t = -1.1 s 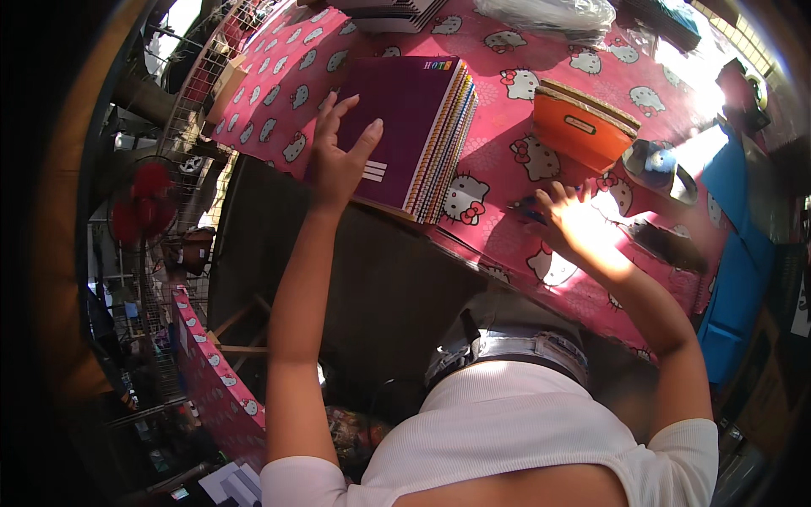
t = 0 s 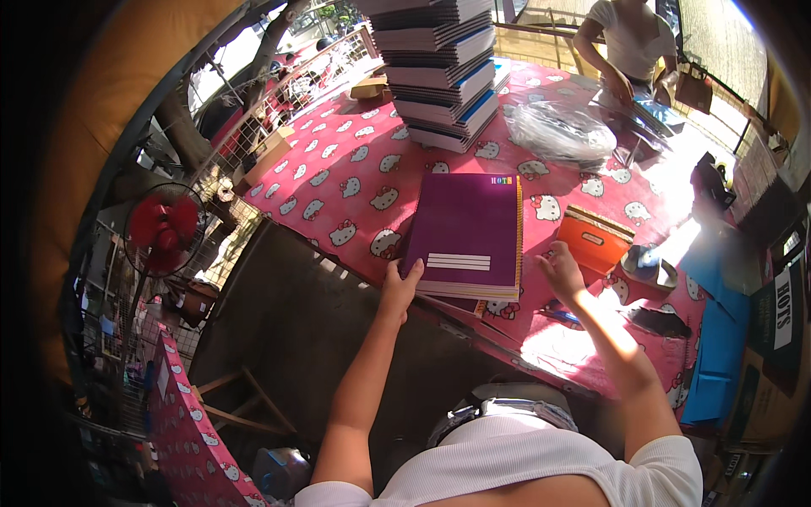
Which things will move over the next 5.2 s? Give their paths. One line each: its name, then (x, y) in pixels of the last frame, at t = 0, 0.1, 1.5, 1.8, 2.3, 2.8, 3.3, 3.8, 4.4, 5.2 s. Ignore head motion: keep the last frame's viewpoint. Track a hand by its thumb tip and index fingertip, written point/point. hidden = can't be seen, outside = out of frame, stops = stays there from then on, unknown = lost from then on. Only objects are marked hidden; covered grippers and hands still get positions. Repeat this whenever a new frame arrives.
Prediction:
stack of purple and blue spiral notebooks: (466, 234) (458, 236) (442, 226) (445, 217) (322, 194) (351, 181) (371, 137) (399, 121) (386, 110) (381, 113)
stack of purple and blue spiral notebooks: (461, 305) (461, 305) (461, 305) (461, 305) (461, 305) (461, 305) (461, 305) (461, 305) (461, 305) (435, 259)
left hand: (417, 260)/(403, 260) (412, 264)/(399, 263) (417, 255)/(396, 216) (427, 263)/(407, 229) (308, 207)/(317, 218) (337, 186)/(342, 192) (356, 138)/(359, 144) (385, 118)/(390, 122) (393, 127)/(373, 116) (402, 256)/(414, 235)
right hand: (529, 266)/(535, 253) (525, 271)/(534, 231) (477, 265)/(504, 208) (475, 267)/(496, 224) (343, 202)/(357, 196) (365, 187)/(382, 193) (371, 171)/(377, 171) (357, 203)/(360, 200) (344, 202)/(356, 192) (442, 296)/(448, 314)

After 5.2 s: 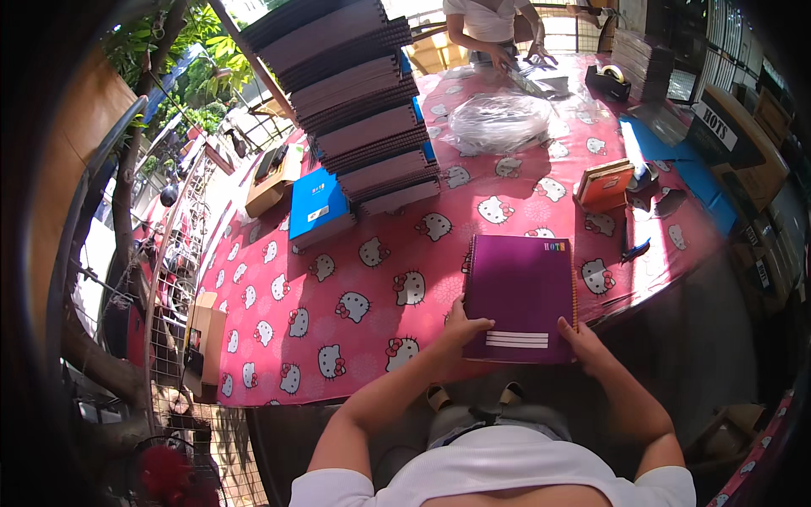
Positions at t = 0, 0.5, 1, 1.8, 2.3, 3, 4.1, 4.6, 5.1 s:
stack of purple and blue spiral notebooks: (521, 297) (518, 329) (499, 309) (410, 291) (285, 203) (300, 187) (310, 191) stops
left hand: (499, 318)/(475, 295) (477, 351)/(463, 328) (456, 334)/(412, 267) (380, 327)/(355, 295) (268, 215)/(273, 216) (295, 205)/(303, 203) (370, 222)/(375, 222) (631, 290)/(630, 280) (631, 250)/(620, 227)
right hand: (563, 317)/(560, 329) (555, 359)/(564, 344) (544, 325)/(553, 282) (430, 331)/(446, 289) (296, 205)/(311, 190) (303, 162)/(297, 159) (412, 315)/(399, 279) (623, 441)/(636, 413) (688, 404)/(695, 385)

